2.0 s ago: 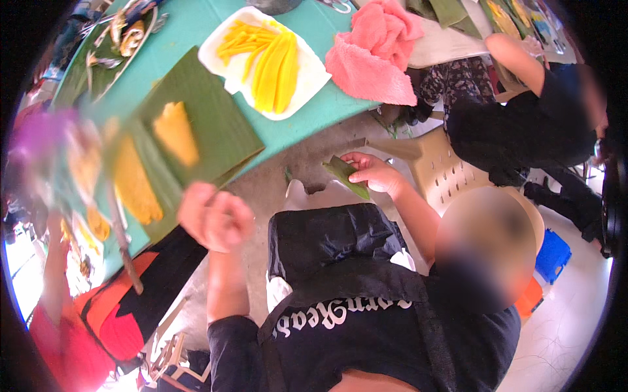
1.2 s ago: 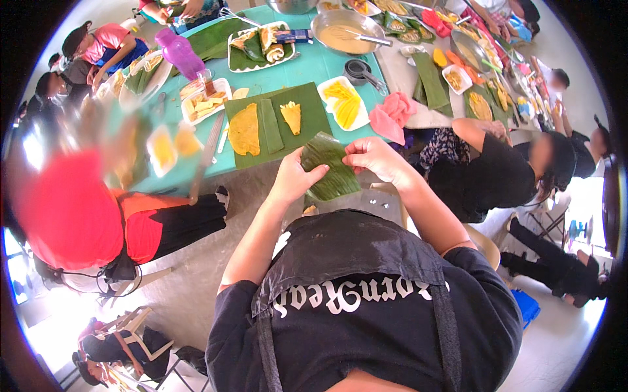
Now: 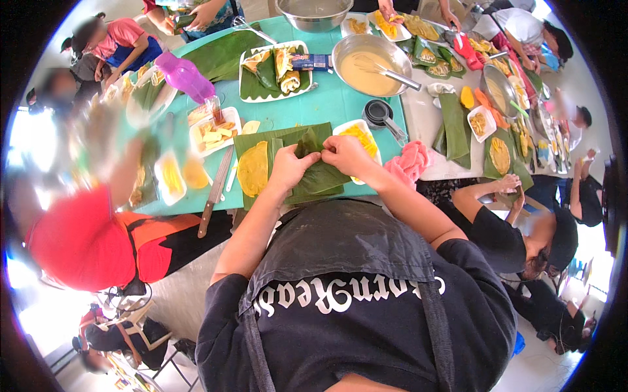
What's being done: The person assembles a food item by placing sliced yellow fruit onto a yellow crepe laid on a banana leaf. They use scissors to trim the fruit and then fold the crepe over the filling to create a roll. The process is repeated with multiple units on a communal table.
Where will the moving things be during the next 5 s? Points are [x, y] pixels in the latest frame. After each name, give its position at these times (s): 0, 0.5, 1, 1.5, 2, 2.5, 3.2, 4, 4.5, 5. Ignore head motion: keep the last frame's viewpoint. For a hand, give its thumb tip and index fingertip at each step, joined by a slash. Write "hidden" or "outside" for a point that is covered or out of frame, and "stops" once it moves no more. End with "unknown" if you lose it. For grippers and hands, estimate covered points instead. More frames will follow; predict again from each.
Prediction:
triangular banana leaf piece: [319, 169] [306, 159] [287, 145] [294, 122] [291, 136] [294, 144] [303, 144] [310, 145] [283, 129] [285, 117]
thin banana leaf tie: hidden hidden hidden hidden hidden hidden hidden hidden [368, 101] [337, 132]
left hand: [319, 155]/[312, 151] [306, 148]/[302, 143] [283, 128]/[279, 126] [287, 106]/[285, 108] [286, 122]/[284, 121] [291, 130]/[288, 128] [303, 130]/[299, 129] [305, 133]/[305, 131] [284, 113]/[283, 112] [282, 116]/[261, 97]
right hand: [323, 155]/[326, 150] [311, 146]/[317, 143] [338, 112]/[341, 117] [347, 118]/[346, 122] [319, 113]/[319, 111] [301, 128]/[301, 130] [310, 132]/[312, 133] [313, 130]/[317, 129] [361, 110]/[363, 113] [334, 141]/[335, 142]

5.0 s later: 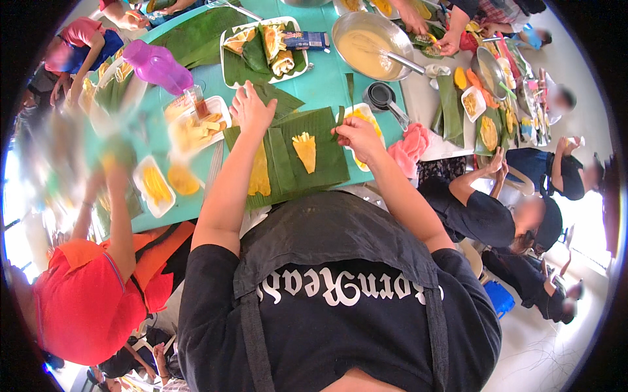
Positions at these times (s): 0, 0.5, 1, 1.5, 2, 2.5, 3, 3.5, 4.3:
thin banana leaf tie: [341, 118] [327, 151] [317, 167] [309, 168] [308, 168] [312, 166] [314, 167] [314, 160] [316, 159]
left hand: [274, 101]/[247, 82] [311, 162]/[309, 163] [306, 181]/[304, 177] [304, 185]/[300, 182] [302, 172]/[302, 170] [303, 169]/[302, 167] [304, 171]/[304, 170] [310, 167]/[307, 162] [308, 162]/[299, 159]
right hand: [337, 127]/[338, 128] [331, 153]/[334, 148] [329, 162]/[329, 156] [306, 169]/[318, 150] [315, 165]/[320, 147] [316, 163]/[325, 147] [318, 163]/[326, 147] [317, 157]/[325, 146] [317, 157]/[324, 146]

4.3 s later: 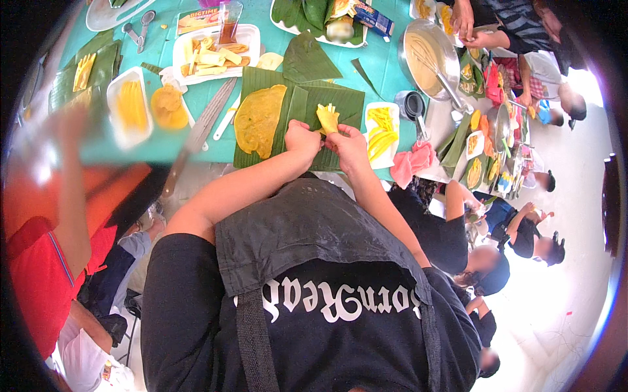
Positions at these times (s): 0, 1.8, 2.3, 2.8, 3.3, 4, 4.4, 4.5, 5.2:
thin banana leaf tie: [324, 136] [304, 131] [306, 131] [312, 133] [307, 131] [307, 130] [325, 131] stops
crepe cone filled with mango strips: [328, 119] [343, 123] [352, 123] [375, 127] [401, 156] stops
left hand: [314, 136]/[305, 128] [299, 132]/[295, 124] [301, 132]/[292, 123] [303, 132]/[295, 125] [300, 130]/[296, 125] [298, 130]/[292, 124] [314, 131]/[311, 124] [317, 131]/[316, 124] [331, 134]/[332, 119]
right hand: [328, 135]/[336, 126] [314, 137]/[313, 133] [316, 136]/[315, 132] [325, 136]/[324, 128] [350, 134]/[350, 131] [347, 132]/[347, 130] [333, 131]/[339, 133] [330, 129]/[335, 132] [331, 131]/[327, 131]

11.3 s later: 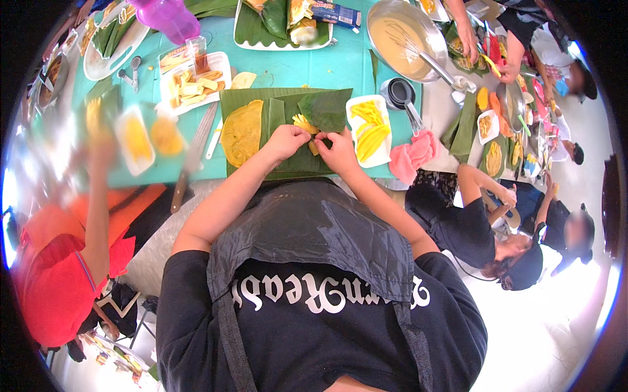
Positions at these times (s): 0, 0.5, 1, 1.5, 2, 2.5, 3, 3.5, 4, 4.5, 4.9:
left hand: [309, 136]/[308, 139] [308, 137]/[306, 137] [308, 132]/[305, 133] [305, 130]/[301, 132] [306, 133]/[301, 132] [301, 138]/[300, 132] stops

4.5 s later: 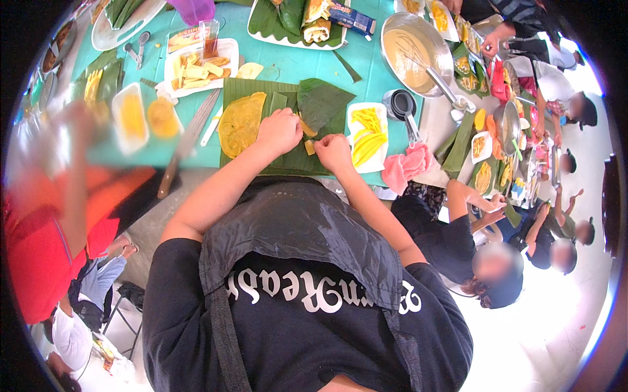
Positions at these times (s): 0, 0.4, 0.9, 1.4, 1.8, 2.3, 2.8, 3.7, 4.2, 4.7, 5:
left hand: [297, 128]/[292, 129] [299, 131]/[294, 129] [301, 134]/[296, 129] [299, 132]/[297, 131] [299, 131]/[295, 130] [301, 133]/[299, 131] [303, 134]/[301, 132] [304, 136]/[305, 130] stops
right hand: [316, 144]/[322, 147] [315, 144]/[319, 147] [310, 144]/[316, 149] [312, 145]/[316, 150] [313, 147]/[316, 150] [314, 143]/[318, 143] [311, 139]/[309, 135] stops

